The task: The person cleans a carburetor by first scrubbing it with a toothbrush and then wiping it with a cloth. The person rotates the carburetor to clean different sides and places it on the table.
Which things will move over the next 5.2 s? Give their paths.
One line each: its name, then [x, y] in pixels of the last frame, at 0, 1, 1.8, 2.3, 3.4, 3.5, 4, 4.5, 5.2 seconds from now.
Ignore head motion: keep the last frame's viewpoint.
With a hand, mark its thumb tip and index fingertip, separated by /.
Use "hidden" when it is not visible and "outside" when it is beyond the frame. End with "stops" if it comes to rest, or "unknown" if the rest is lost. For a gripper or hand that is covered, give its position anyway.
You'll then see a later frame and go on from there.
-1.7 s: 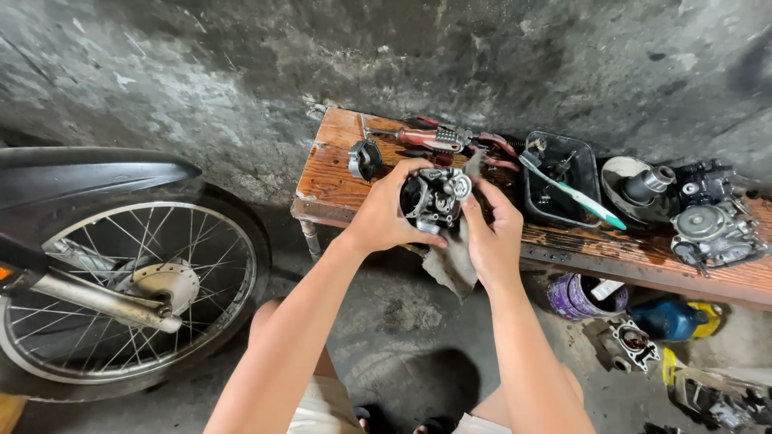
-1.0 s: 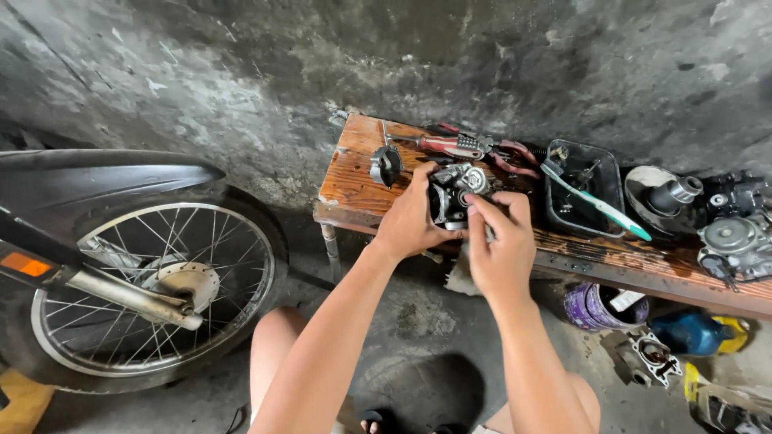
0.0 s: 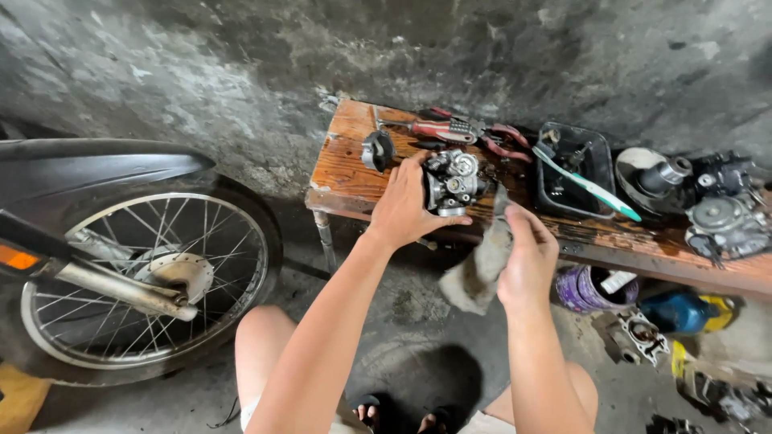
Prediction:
dirty grey cloth: [480, 263] [449, 307] [440, 303] [461, 268] [462, 251] [456, 259] [453, 253] [490, 253] [483, 243]
left hand: [465, 225]/[431, 160] [443, 217]/[427, 159] [446, 213]/[432, 156] [460, 223]/[433, 158] stops
right hand: [513, 211]/[509, 204] [440, 228]/[443, 221] [430, 226]/[435, 222] [455, 202]/[457, 193] [487, 189]/[478, 193] [471, 179]/[470, 183] [450, 160]/[451, 155] [484, 151]/[488, 151] [471, 178]/[468, 174]

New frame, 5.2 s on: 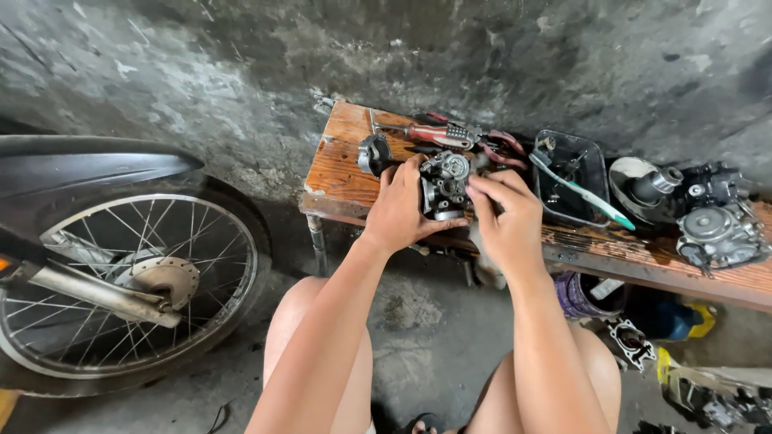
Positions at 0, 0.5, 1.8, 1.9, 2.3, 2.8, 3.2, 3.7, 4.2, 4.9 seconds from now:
dirty grey cloth: [481, 251] [484, 267] [483, 266] [493, 260] [463, 259] [464, 260] [479, 256] [441, 280] [464, 259] [477, 263]
left hand: [462, 230]/[425, 162] [463, 229]/[427, 161] [451, 224]/[427, 160] [459, 225]/[427, 160] [456, 228]/[426, 160] [454, 230]/[430, 164] [461, 226]/[427, 161] [438, 223]/[426, 162] [460, 228]/[431, 164] [462, 232]/[435, 168]
right hand: [470, 185]/[467, 180] [471, 209]/[473, 208] [459, 231]/[459, 227] [483, 219]/[483, 216] [458, 208]/[467, 189] [455, 204]/[458, 200] [499, 200]/[508, 196] [441, 221]/[447, 218] [484, 223]/[479, 219] [466, 193]/[470, 194]

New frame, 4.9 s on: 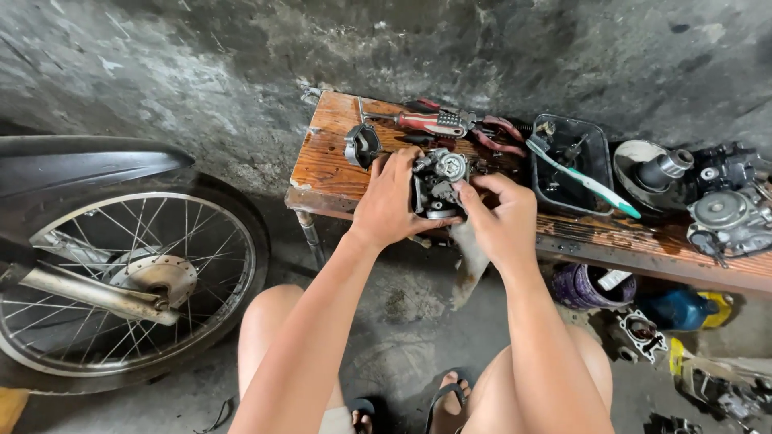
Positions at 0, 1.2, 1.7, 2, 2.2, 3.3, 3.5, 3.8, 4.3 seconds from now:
silver metal carburetor body: [439, 183] [439, 176] [437, 175] [436, 174] [436, 176] [439, 176] [437, 178] [427, 175] [427, 172]
dirty grey cloth: [469, 257] [446, 224] [443, 230] [425, 238] [433, 236] [442, 235] [444, 230] [442, 229] [428, 231]
left hand: [455, 225]/[424, 157] [446, 213]/[432, 131] [440, 220]/[435, 142] [441, 214]/[433, 140] [443, 221]/[437, 142] [446, 213]/[442, 146] [441, 211]/[449, 147] [435, 220]/[420, 144] [432, 210]/[428, 144]
right hand: [456, 183]/[461, 184] [461, 179]/[462, 184] [453, 180]/[452, 175] [436, 186]/[427, 180] [443, 177]/[445, 173] [456, 177]/[456, 175] [465, 173]/[464, 168] [453, 177]/[456, 173] [435, 172]/[437, 171]

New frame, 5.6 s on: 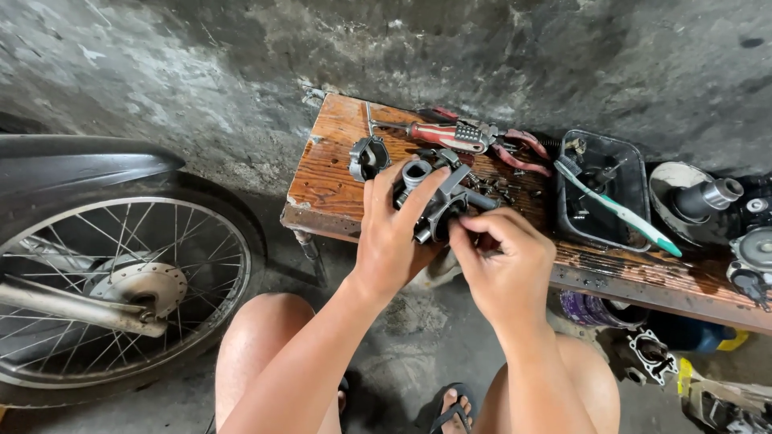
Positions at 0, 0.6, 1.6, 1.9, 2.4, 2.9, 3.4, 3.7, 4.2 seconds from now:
silver metal carburetor body: [438, 195] [425, 192] [408, 190] [416, 191] [425, 196] [424, 189] [427, 191] [433, 196] [434, 192]
dirty grey cloth: [442, 268] [473, 246] [481, 245] [461, 273] [451, 290] [455, 252] [440, 276] [442, 259] [452, 288]
left hand: [440, 220]/[445, 172] [449, 213]/[410, 151] [434, 198]/[416, 168] [426, 193]/[433, 176] [445, 222]/[440, 179] [431, 196]/[437, 170] [417, 199]/[441, 172] [431, 207]/[457, 181] [433, 204]/[451, 180]
right hand: [454, 216]/[461, 222] [502, 205]/[496, 201] [489, 220]/[510, 206] [466, 215]/[471, 216] [438, 255]/[438, 245] [441, 230]/[483, 211] [452, 231]/[458, 224] [446, 237]/[441, 220] [457, 254]/[443, 221]

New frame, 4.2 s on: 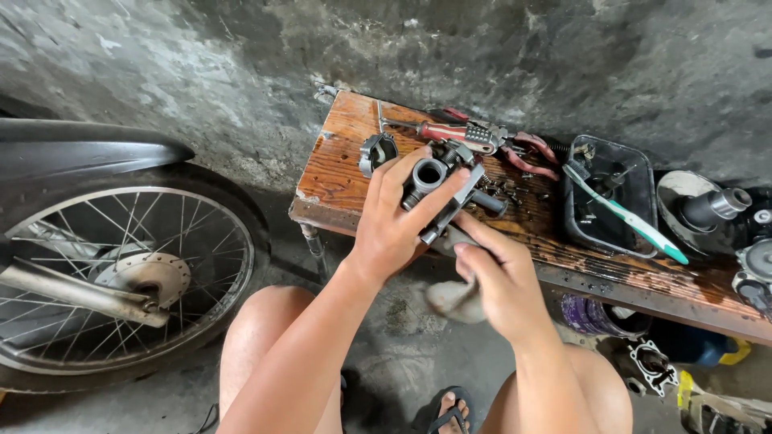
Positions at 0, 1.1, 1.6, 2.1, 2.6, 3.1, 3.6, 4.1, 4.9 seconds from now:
silver metal carburetor body: [445, 189] [458, 199] [457, 223] [438, 190] [448, 193] [456, 200] [445, 192] [447, 197] [470, 220]
dirty grey cloth: [458, 287] [481, 301] [493, 311] [500, 244] [482, 249] [479, 294] [484, 269] [491, 280] [488, 272]
left hand: [444, 201]/[463, 177] [478, 259]/[437, 135] [458, 253]/[459, 175] [437, 206]/[427, 144] [407, 185]/[443, 153] [424, 193]/[461, 167] [441, 214]/[438, 152] [454, 223]/[439, 151] [469, 243]/[474, 177]
right hand: [465, 253]/[451, 220] [473, 237]/[479, 216] [461, 245]/[468, 222] [488, 222]/[502, 209] [456, 231]/[461, 212] [459, 233]/[457, 221] [480, 219]/[479, 206] [500, 228]/[490, 217] [506, 203]/[512, 200]

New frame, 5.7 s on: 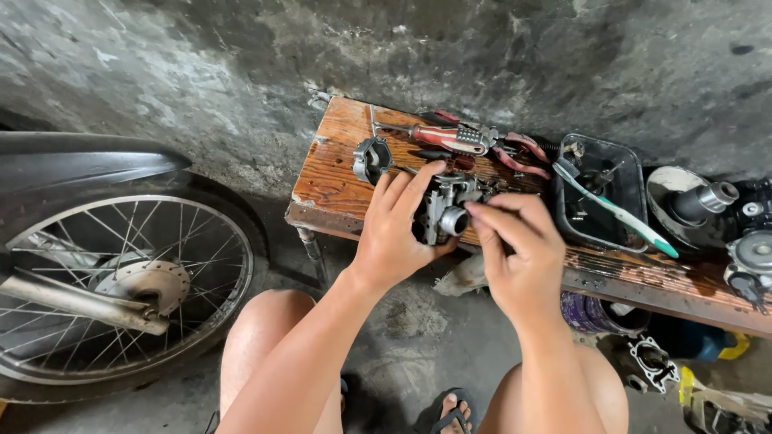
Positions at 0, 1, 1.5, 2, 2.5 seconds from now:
silver metal carburetor body: [450, 207] [437, 186] [432, 186] stops
dirty grey cloth: [464, 275] [463, 242] [471, 263] [451, 240] [444, 279]
left hand: [457, 227]/[445, 162] [452, 212]/[417, 142] [435, 203]/[414, 171] [417, 195]/[424, 171] [395, 179]/[422, 159]
right hand: [475, 210]/[467, 206] [449, 220]/[448, 219] [491, 209]/[495, 202] [434, 223]/[431, 221] [455, 225]/[446, 228]

